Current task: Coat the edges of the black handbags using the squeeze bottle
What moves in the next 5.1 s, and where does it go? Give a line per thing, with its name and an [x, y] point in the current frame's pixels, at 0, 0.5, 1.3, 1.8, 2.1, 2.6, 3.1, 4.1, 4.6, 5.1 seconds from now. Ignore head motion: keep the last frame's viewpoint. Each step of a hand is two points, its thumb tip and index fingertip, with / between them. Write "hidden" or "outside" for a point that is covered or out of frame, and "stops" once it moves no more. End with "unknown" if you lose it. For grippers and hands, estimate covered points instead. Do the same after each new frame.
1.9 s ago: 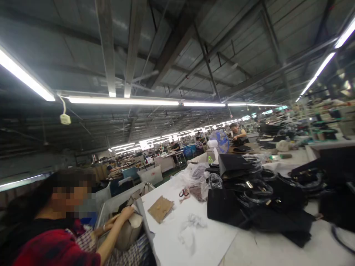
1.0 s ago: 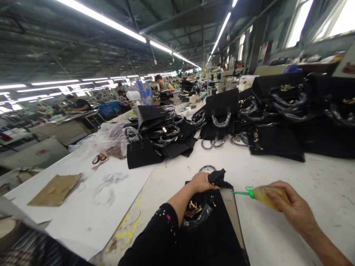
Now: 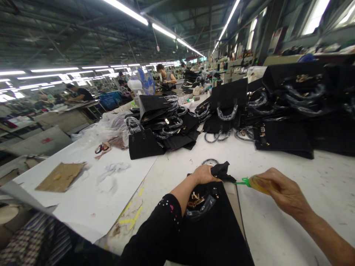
squeeze bottle with green nozzle: [261, 185] [263, 187] [265, 186] [264, 185] [265, 188] [265, 190] [267, 190] [270, 194] [270, 194] [271, 198]
right hand: [260, 179]/[254, 180] [260, 180]/[255, 182] [262, 179]/[258, 181] [263, 180]/[259, 181] [264, 182]/[260, 184] [264, 184]/[260, 185] [265, 185]/[261, 186] [271, 192]/[267, 188] [272, 191]/[267, 189] [269, 192]/[264, 190]

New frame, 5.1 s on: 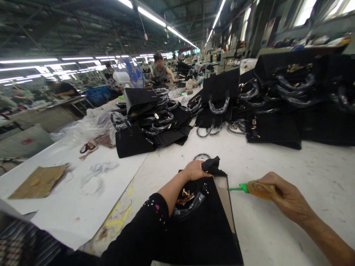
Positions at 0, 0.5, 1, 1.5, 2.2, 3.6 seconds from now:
squeeze bottle with green nozzle: [260, 190] [258, 189] [262, 200] [256, 181] [260, 191] [266, 207]
right hand: [258, 184]/[253, 182] [261, 188]/[255, 186] [261, 193]/[254, 194] [256, 179]/[253, 177] [261, 188]/[257, 187] [270, 205]/[263, 203]

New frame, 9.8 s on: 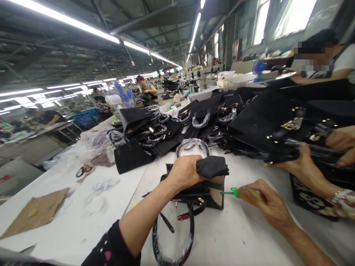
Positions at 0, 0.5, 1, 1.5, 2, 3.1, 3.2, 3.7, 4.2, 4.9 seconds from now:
squeeze bottle with green nozzle: [250, 196] [248, 190] [250, 195] [251, 199] [249, 189] [253, 202] [252, 199] [251, 195] [253, 203] [249, 205]
right hand: [246, 189]/[243, 189] [246, 185]/[243, 187] [249, 193]/[244, 192] [249, 194]/[245, 193] [249, 189]/[245, 187] [249, 196]/[246, 196] [250, 195]/[247, 194] [251, 193]/[247, 191] [249, 197]/[245, 197] [249, 203]/[243, 201]

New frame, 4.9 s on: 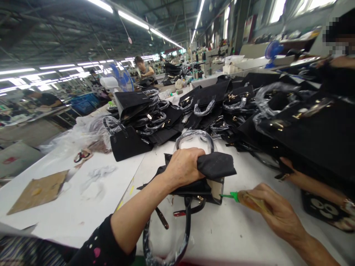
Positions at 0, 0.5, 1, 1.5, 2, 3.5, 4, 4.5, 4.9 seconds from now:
squeeze bottle with green nozzle: [251, 201] [253, 204] [254, 201] [254, 198] [256, 207] [256, 211] [255, 208] [255, 210] [256, 211]
black handbag with tan side panel: [194, 185] [190, 202] [188, 208] [189, 207] [188, 212] [192, 210] stops
left hand: [206, 169]/[201, 167] [200, 183]/[199, 181] [197, 189]/[197, 186] [198, 189]/[196, 186] [198, 191]/[199, 189] [195, 204]/[201, 197] [194, 205]/[201, 198] stops
right hand: [252, 199]/[244, 197] [255, 199]/[248, 198] [254, 197]/[248, 195] [253, 190]/[248, 190] [254, 200]/[250, 200] [254, 203]/[250, 202] [253, 200]/[250, 201] stops

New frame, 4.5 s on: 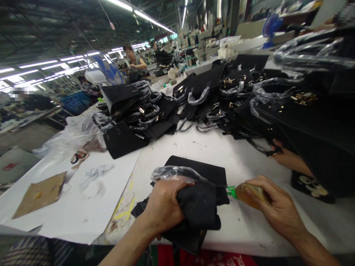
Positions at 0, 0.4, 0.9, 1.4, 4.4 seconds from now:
squeeze bottle with green nozzle: [250, 196] [251, 197] [254, 210] [252, 210] hidden
right hand: [248, 188]/[245, 188] [247, 186]/[246, 187] [250, 196]/[247, 195] [255, 205]/[248, 202] unknown

